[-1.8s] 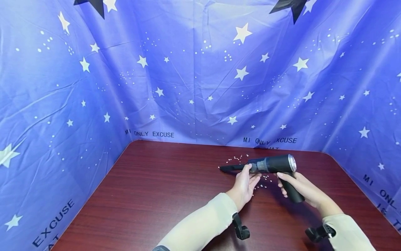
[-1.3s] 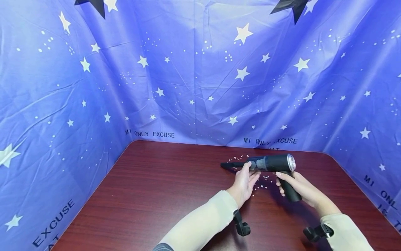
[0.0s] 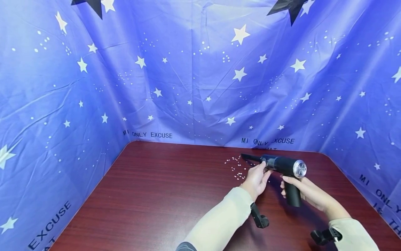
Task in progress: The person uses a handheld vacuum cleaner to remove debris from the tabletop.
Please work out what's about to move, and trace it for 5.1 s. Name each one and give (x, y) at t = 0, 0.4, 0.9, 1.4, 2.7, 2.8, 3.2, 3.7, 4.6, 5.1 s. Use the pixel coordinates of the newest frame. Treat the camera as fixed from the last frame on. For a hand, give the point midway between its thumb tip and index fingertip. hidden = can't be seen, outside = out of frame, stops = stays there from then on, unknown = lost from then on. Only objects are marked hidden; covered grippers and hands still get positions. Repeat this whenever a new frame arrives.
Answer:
black handheld vacuum cleaner: (282, 165) (279, 165) (277, 165) (273, 164) (275, 166) (277, 166) (281, 167) (273, 166) (283, 166) (290, 168)
left hand: (271, 162) (268, 163) (266, 163) (262, 163) (264, 165) (265, 164) (269, 164) (263, 165) (275, 164) (283, 168)
right hand: (288, 180) (285, 180) (283, 180) (279, 178) (283, 181) (284, 181) (288, 181) (281, 180) (290, 181) (300, 184)

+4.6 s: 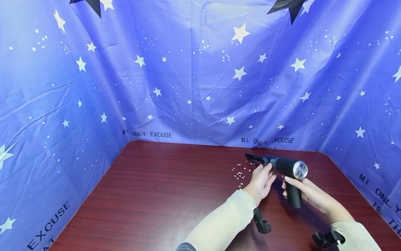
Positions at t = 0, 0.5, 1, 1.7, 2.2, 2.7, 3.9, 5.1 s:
black handheld vacuum cleaner: (283, 166) (290, 168) (292, 169) (292, 171) (287, 170) (284, 170) (294, 175) (297, 178)
left hand: (275, 164) (283, 168) (283, 169) (281, 172) (280, 171) (277, 173) (284, 178) (286, 184)
right hand: (290, 181) (300, 184) (302, 186) (302, 186) (298, 186) (296, 186) (307, 191) (312, 192)

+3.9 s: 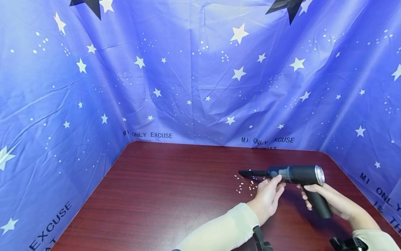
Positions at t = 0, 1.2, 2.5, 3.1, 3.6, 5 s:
black handheld vacuum cleaner: (294, 174) (297, 177) (304, 177) (310, 172) (311, 174) (312, 176)
left hand: (285, 178) (286, 184) (289, 184) (293, 176) (295, 178) (294, 182)
right hand: (307, 190) (312, 192) (320, 194) (323, 190) (325, 192) (325, 192)

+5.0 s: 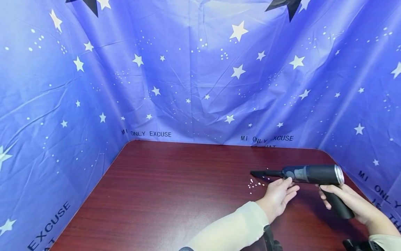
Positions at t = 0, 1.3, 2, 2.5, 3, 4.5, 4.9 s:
black handheld vacuum cleaner: (311, 174) (315, 179) (316, 184) (323, 183) (326, 182) (326, 180) (324, 179)
left hand: (294, 180) (298, 187) (300, 194) (305, 190) (306, 188) (305, 182) (305, 182)
right hand: (325, 190) (330, 194) (332, 200) (339, 199) (344, 200) (341, 200) (340, 199)

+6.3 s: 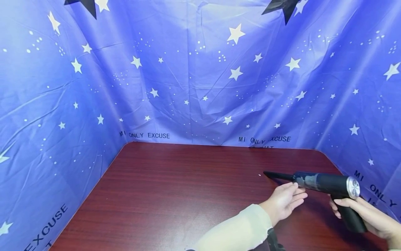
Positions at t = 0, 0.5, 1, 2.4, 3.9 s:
black handheld vacuum cleaner: (324, 183) (315, 182) (301, 178) (250, 169) (232, 172)
left hand: (302, 186) (295, 184) (282, 179) (235, 167) (217, 175)
right hand: (339, 203) (328, 201) (312, 193) (262, 187) (250, 185)

